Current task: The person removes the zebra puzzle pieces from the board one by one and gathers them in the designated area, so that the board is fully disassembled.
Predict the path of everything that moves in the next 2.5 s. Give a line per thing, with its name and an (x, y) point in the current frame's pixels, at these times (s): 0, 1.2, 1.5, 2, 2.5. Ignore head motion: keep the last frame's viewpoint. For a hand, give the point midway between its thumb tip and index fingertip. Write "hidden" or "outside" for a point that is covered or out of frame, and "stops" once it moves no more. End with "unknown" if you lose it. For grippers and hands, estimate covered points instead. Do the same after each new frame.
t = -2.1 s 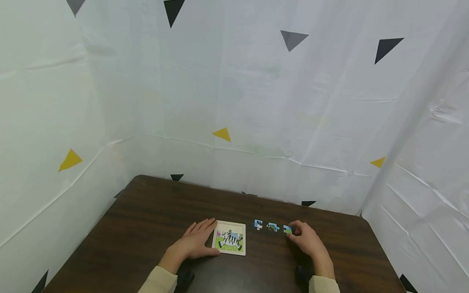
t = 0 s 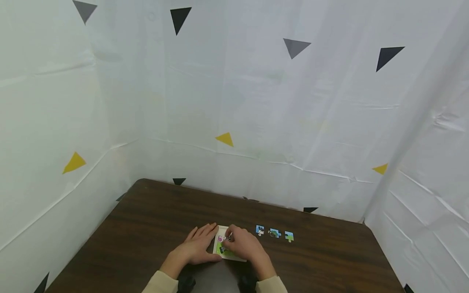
puzzle piece with pink zebra muzzle: (222, 239) (223, 239) (222, 238) (223, 238) (238, 238)
right hand: (226, 237) (228, 234) (228, 234) (228, 232) (244, 230)

